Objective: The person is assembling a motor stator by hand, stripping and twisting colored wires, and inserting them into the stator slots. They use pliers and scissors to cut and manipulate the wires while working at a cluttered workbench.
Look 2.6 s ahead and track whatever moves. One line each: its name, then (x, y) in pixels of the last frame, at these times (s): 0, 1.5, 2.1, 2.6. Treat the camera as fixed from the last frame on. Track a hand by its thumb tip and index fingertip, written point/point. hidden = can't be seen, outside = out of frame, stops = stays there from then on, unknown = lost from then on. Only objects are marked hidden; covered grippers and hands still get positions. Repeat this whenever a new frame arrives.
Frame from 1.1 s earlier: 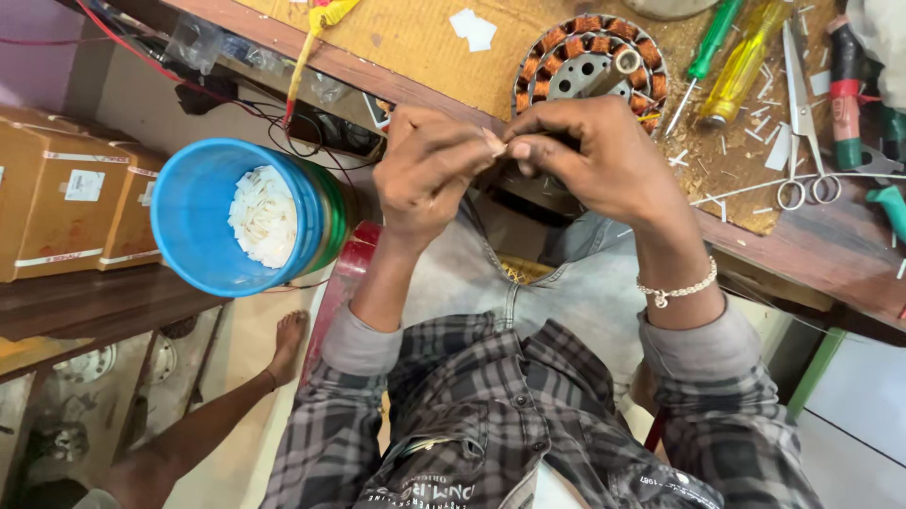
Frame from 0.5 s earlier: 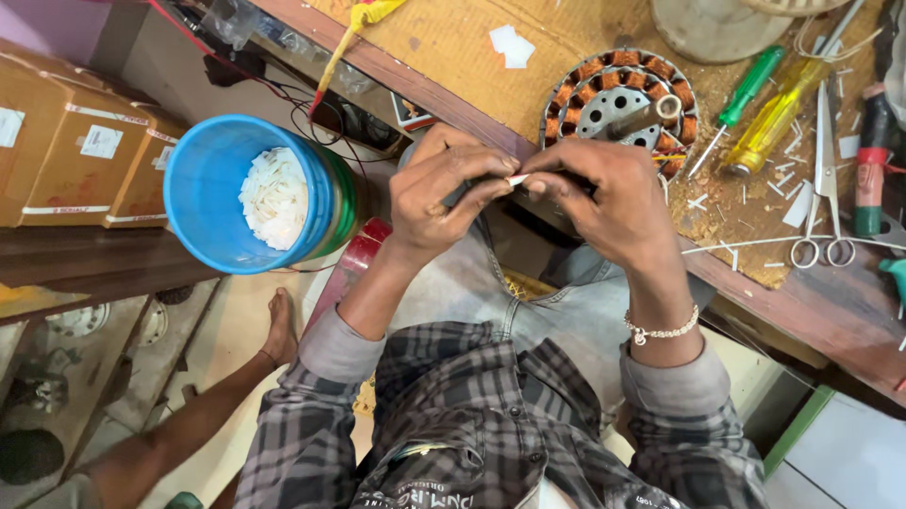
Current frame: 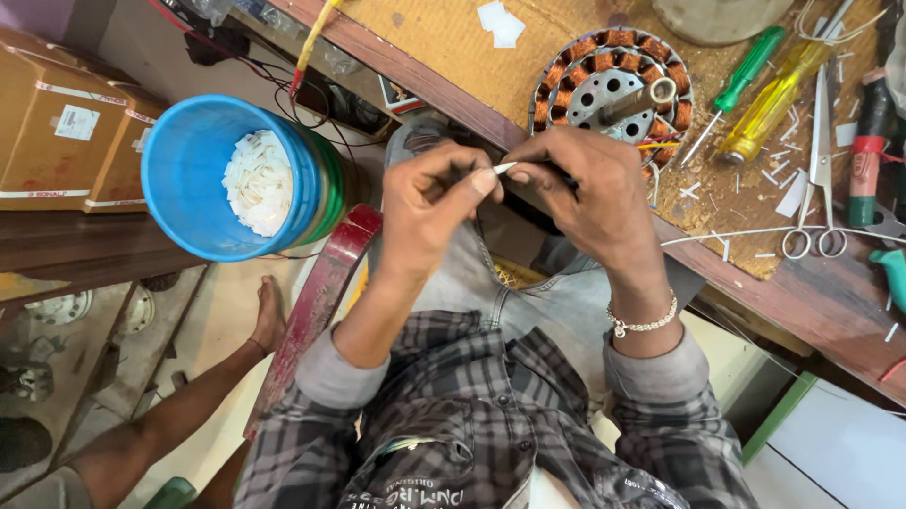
left hand: (482, 181)/(484, 179) (495, 146)/(490, 175) (487, 165)/(487, 174) (484, 172)/(479, 179)

